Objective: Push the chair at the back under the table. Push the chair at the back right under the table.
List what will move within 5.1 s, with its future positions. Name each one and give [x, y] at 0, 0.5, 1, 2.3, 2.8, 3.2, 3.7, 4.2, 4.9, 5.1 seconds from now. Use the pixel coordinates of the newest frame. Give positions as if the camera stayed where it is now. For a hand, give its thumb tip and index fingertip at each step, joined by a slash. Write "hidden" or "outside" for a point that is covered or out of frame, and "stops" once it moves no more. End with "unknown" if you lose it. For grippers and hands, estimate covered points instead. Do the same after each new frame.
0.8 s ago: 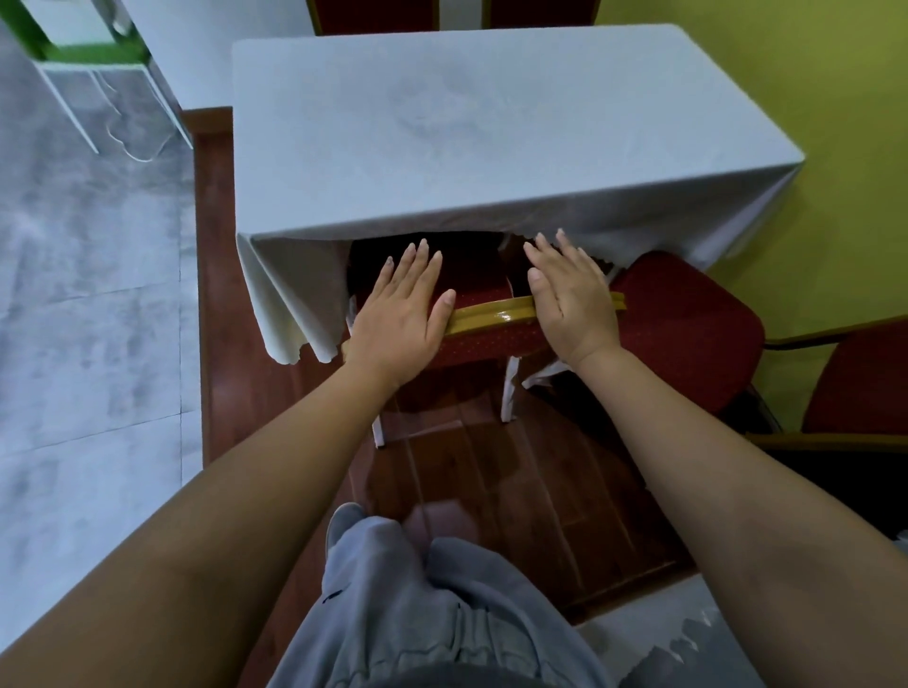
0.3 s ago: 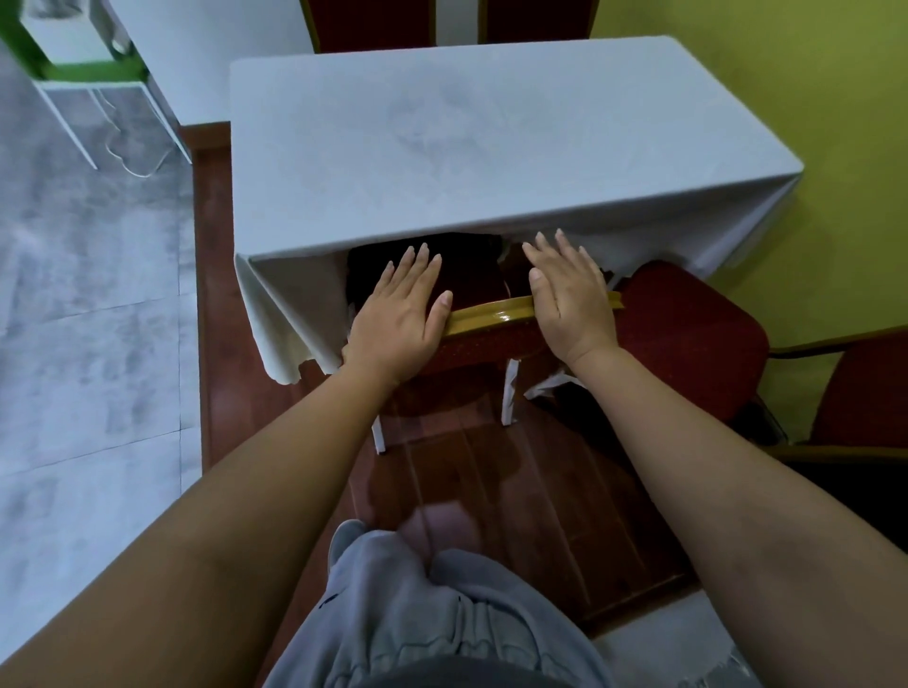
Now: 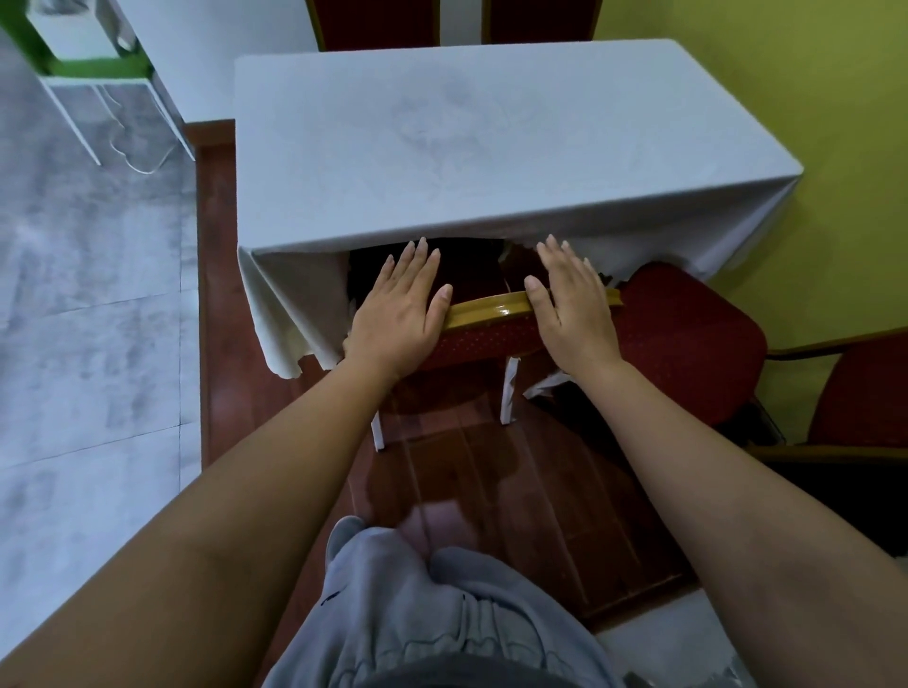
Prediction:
red padded chair with gold frame: [482, 325] [478, 309] [492, 314] [449, 329] stops
red padded chair with gold frame: [721, 357] [721, 357] [721, 357] [721, 357] [721, 357] [721, 357] [721, 357] [777, 369] [763, 357] [748, 349]
left hand: [444, 285]/[431, 247] [432, 268]/[425, 233] [465, 279]/[452, 240] [740, 297]/[730, 263] [820, 282]/[815, 255] [889, 312]/[881, 281] outside outside outside outside
right hand: [533, 276]/[542, 244] [525, 256]/[536, 225] [544, 281]/[554, 248] [803, 333]/[843, 317] [907, 314]/outside outside outside outside outside outside

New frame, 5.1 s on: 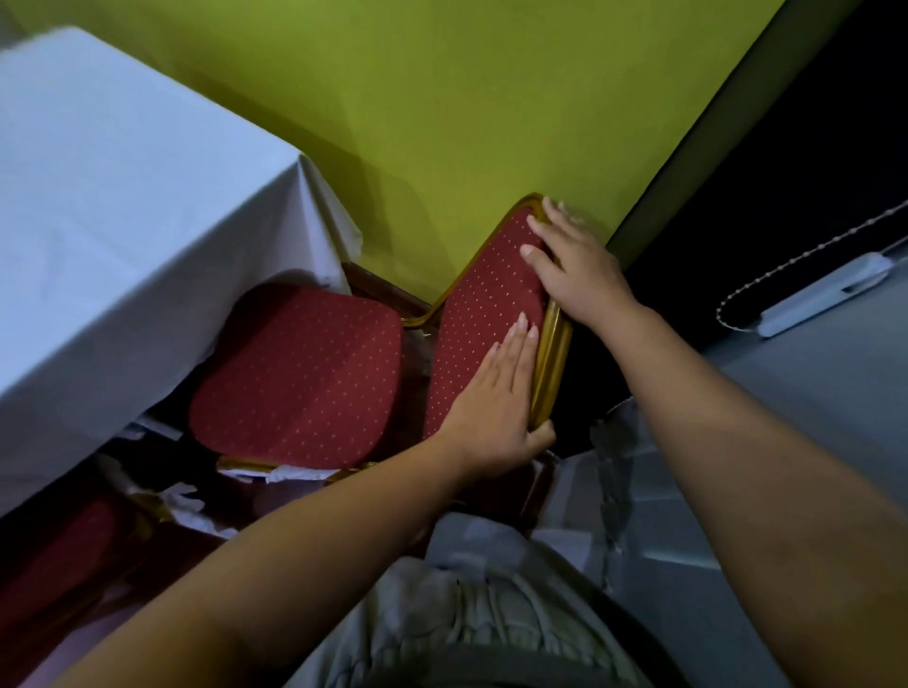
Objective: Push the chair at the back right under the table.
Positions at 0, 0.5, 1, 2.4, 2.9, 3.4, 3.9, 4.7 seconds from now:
red padded chair with gold frame: [386, 366] [338, 388] [304, 397] [261, 415] [272, 407] [254, 401] [242, 374] [245, 374]
left hand: [555, 417]/[530, 328] [427, 502]/[415, 401] [377, 501]/[355, 416] [184, 591]/[195, 525] [178, 560]/[173, 508] [61, 535]/[40, 481] [19, 474]/outside [42, 467]/[18, 412]
right hand: [524, 242]/[529, 213] [420, 316]/[429, 276] [385, 331]/[396, 287] [318, 360]/[308, 335] [322, 349]/[306, 325] [269, 328]/[260, 301] [232, 275]/[230, 251] [182, 316]/[171, 291]

